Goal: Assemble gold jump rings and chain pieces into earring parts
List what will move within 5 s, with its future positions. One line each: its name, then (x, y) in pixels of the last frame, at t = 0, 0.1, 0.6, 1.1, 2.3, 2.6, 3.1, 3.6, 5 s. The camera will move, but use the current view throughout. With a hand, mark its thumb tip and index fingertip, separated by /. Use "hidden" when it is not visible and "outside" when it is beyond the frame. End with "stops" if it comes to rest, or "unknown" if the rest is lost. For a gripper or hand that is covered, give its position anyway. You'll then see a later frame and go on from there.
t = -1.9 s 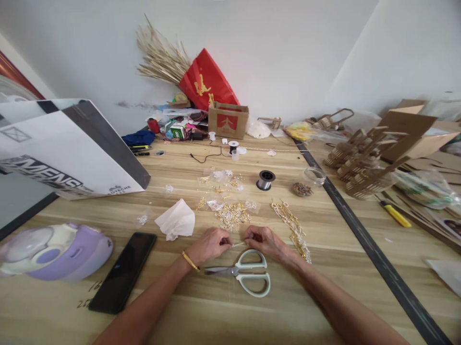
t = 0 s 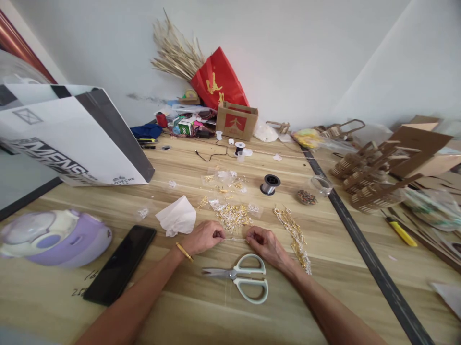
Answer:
left hand: (221, 238)/(224, 243) (220, 239)/(222, 243) (218, 240)/(221, 243) (218, 237)/(221, 240) (219, 243)/(220, 246) (219, 242)/(219, 247) (221, 239)/(221, 242) (221, 235)/(221, 239) (232, 232)/(230, 234)
right hand: (248, 240)/(248, 243) (248, 239)/(249, 243) (247, 240)/(249, 243) (248, 241)/(247, 241) (248, 241)/(249, 244) (248, 243)/(248, 246) (257, 208)/(253, 205) (252, 198)/(253, 202) (259, 232)/(254, 233)

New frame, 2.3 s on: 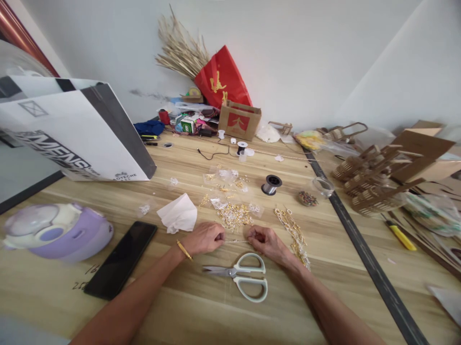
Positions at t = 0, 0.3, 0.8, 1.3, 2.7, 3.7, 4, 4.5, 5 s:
left hand: (220, 241)/(221, 244) (220, 240)/(220, 245) (222, 237)/(222, 240) (222, 234)/(222, 237) (233, 230)/(232, 232) (240, 240)/(238, 243) stops
right hand: (249, 240)/(250, 243) (249, 242)/(248, 245) (258, 207)/(254, 205) (254, 198)/(254, 202) (260, 231)/(255, 232) (244, 244)/(237, 241) (245, 241)/(239, 242) (246, 242)/(241, 243) (242, 248)/(238, 235)

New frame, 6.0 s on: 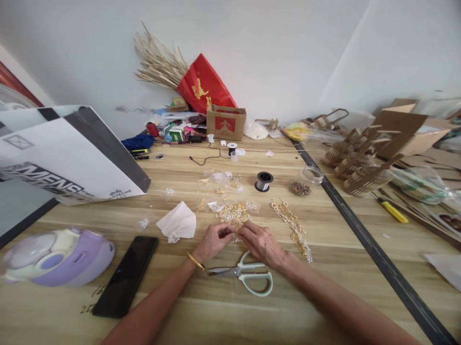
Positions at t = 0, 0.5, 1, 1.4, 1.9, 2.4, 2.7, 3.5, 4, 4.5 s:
left hand: (237, 234)/(236, 237) (227, 226)/(228, 228) (230, 231)/(231, 230) (234, 232)/(237, 233) (233, 232)/(235, 234) (230, 231)/(232, 233) (224, 240)/(227, 244) (226, 238)/(228, 241) (232, 235)/(234, 235) (232, 234)/(235, 234)
right hand: (241, 235)/(239, 238) (241, 227)/(237, 229) (241, 228)/(238, 230) (240, 233)/(236, 233) (239, 233)/(235, 233) (240, 230)/(236, 232) (240, 231)/(237, 233) stops

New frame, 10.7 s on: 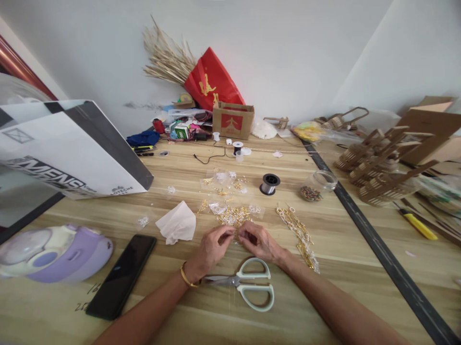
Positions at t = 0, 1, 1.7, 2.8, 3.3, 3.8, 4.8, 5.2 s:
left hand: (231, 236)/(235, 233) (226, 228)/(230, 225) (233, 236)/(233, 240) (236, 237)/(237, 241) (231, 231)/(233, 232) (231, 233)/(233, 233) (239, 233)/(239, 234) (237, 231)/(234, 230)
right hand: (240, 239)/(238, 239) (241, 236)/(239, 240) (242, 232)/(241, 236) (243, 233)/(241, 235) (243, 233)/(241, 236) (245, 229)/(243, 231) (249, 224)/(247, 226) (242, 232)/(238, 233)

